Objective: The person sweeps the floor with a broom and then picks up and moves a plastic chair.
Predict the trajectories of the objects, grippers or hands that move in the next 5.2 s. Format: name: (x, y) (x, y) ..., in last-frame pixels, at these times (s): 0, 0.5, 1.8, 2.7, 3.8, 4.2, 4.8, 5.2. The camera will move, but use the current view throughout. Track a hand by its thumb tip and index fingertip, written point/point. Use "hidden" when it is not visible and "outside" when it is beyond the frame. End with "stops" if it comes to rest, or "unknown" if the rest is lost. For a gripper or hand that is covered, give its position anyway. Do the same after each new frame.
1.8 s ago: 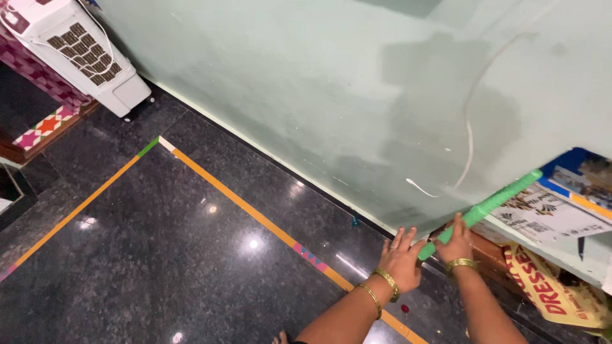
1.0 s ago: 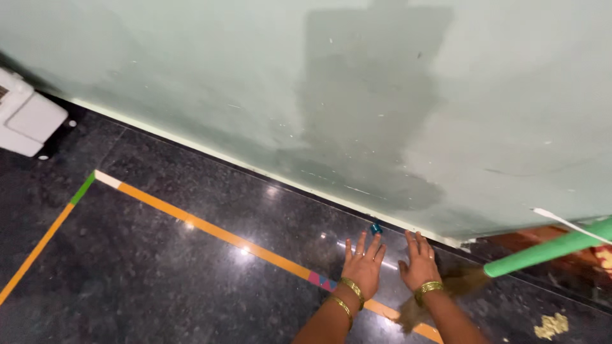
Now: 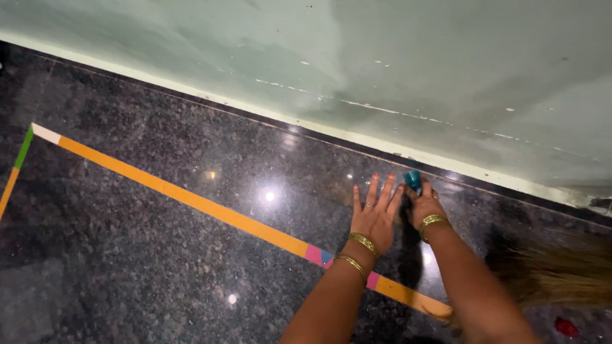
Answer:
teal bottle cap: (412, 180) (499, 297) hidden hidden hidden hidden hidden hidden
left hand: (384, 218)/(399, 184) (406, 211)/(394, 181) unknown
right hand: (409, 212)/(402, 186) (414, 207)/(420, 200) unknown

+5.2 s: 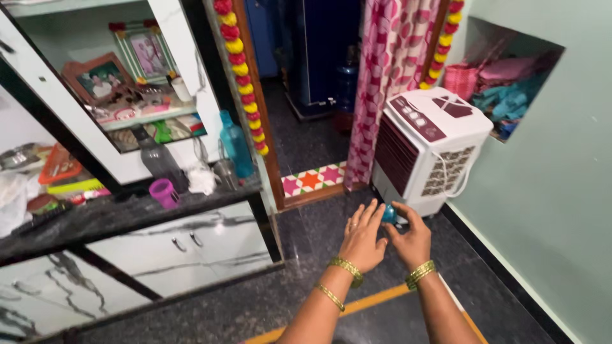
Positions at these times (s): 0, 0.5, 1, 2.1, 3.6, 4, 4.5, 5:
teal bottle cap: (389, 214) (280, 136) (257, 59) (285, 8) (304, 42) (287, 71) (269, 102) (254, 62)
teal plastic water bottle: (236, 147) (236, 147) (261, 118) (320, 83) (312, 89) (283, 115) (277, 134) (259, 86)
left hand: (384, 241)/(381, 204) (320, 187)/(300, 156) (283, 132)/(262, 121) (344, 124)/(336, 99) (341, 122)/(343, 107) (322, 127)/(326, 118) (320, 145)/(325, 131) (323, 137)/(333, 118)
right hand: (384, 227)/(396, 206) (335, 189)/(344, 170) (310, 135)/(317, 116) (343, 116)/(350, 100) (331, 150)/(349, 127) (297, 165)/(312, 142) (293, 187)/(300, 165) (328, 167)/(335, 135)

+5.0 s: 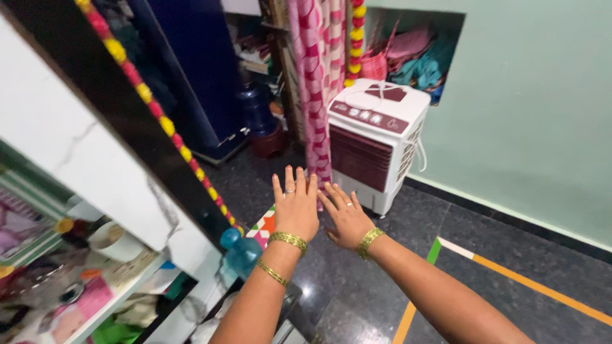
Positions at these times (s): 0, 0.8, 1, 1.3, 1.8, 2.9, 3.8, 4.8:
left hand: (310, 204)/(311, 173) (403, 201)/(396, 160) (436, 208)/(433, 166) (478, 219)/(476, 180) (554, 218)/(540, 183) outside outside outside
right hand: (329, 235)/(319, 191) (430, 209)/(425, 163) (459, 216)/(458, 170) (512, 218)/(516, 174) (571, 220)/(589, 185) outside outside outside

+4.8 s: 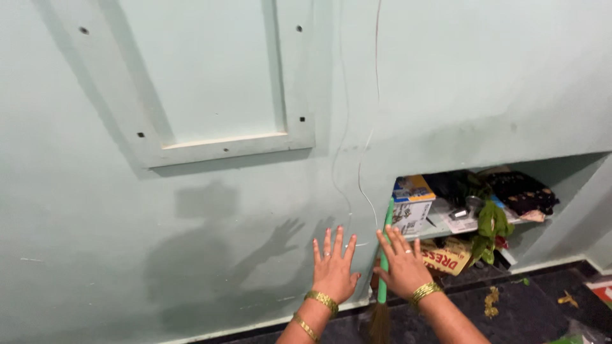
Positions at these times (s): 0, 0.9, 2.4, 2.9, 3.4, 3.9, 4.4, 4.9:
green-handled grass broom: (382, 287) (382, 287) (389, 285) (386, 321) outside (314, 343) (405, 314) (427, 312)
left hand: (358, 277)/(353, 234) (415, 246)/(409, 210) (405, 259)/(395, 233) (399, 297)/(378, 270) (386, 334)/(371, 331) outside outside outside
right hand: (376, 270)/(379, 230) (410, 235)/(405, 204) (371, 245)/(371, 231) (374, 305)/(367, 291) outside/(366, 325) outside outside/(405, 343) outside/(440, 339)

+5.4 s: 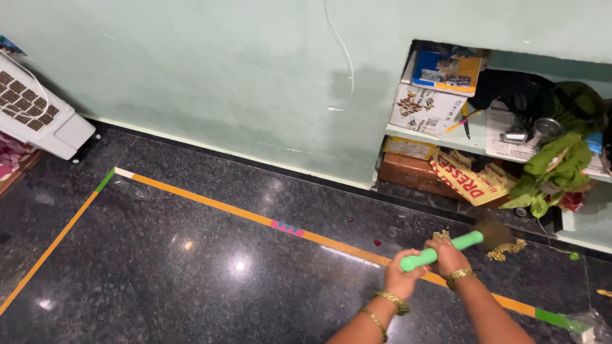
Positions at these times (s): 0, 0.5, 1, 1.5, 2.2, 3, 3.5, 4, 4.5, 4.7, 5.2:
green-handled grass broom: (461, 243) (303, 211) (294, 235) (282, 202) (353, 226) (279, 220) (317, 227) (296, 241) (393, 242) (336, 239) (259, 286)
left hand: (427, 268)/(420, 254) (322, 264)/(311, 258) (302, 259)/(290, 248) (269, 244)/(254, 234) (291, 242)/(284, 237) (286, 267)/(277, 259) (261, 261)/(243, 263) (294, 269)/(282, 261) (350, 277)/(343, 269) (325, 285)/(313, 276) (274, 308)/(261, 308)
right hand: (431, 264)/(426, 247) (306, 239)/(301, 235) (291, 251)/(289, 246) (265, 229)/(265, 225) (307, 240)/(304, 235) (281, 250)/(276, 247) (274, 253)/(265, 244) (286, 265)/(285, 262) (355, 273)/(353, 265) (315, 269)/(315, 262) (260, 309)/(257, 303)

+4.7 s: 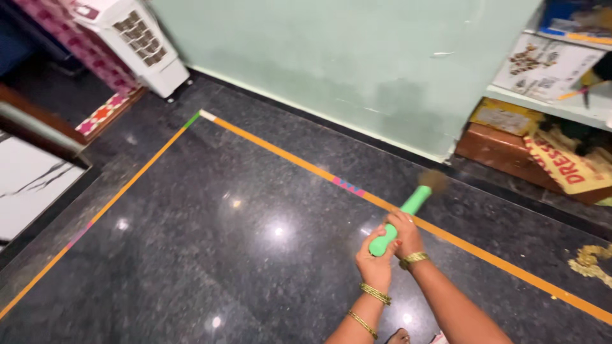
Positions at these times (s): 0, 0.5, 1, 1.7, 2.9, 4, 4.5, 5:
green-handled grass broom: (415, 201) (323, 236) (462, 243) (473, 284) (378, 258) outside (376, 337) outside
left hand: (399, 242)/(386, 232) (337, 258)/(323, 256) (412, 270)/(403, 264) (433, 308)/(425, 300) outside/(401, 342) outside outside outside
right hand: (385, 229)/(387, 222) (320, 259)/(318, 253) (411, 265)/(411, 259) (430, 303)/(426, 297) (385, 308)/(381, 306) outside outside outside

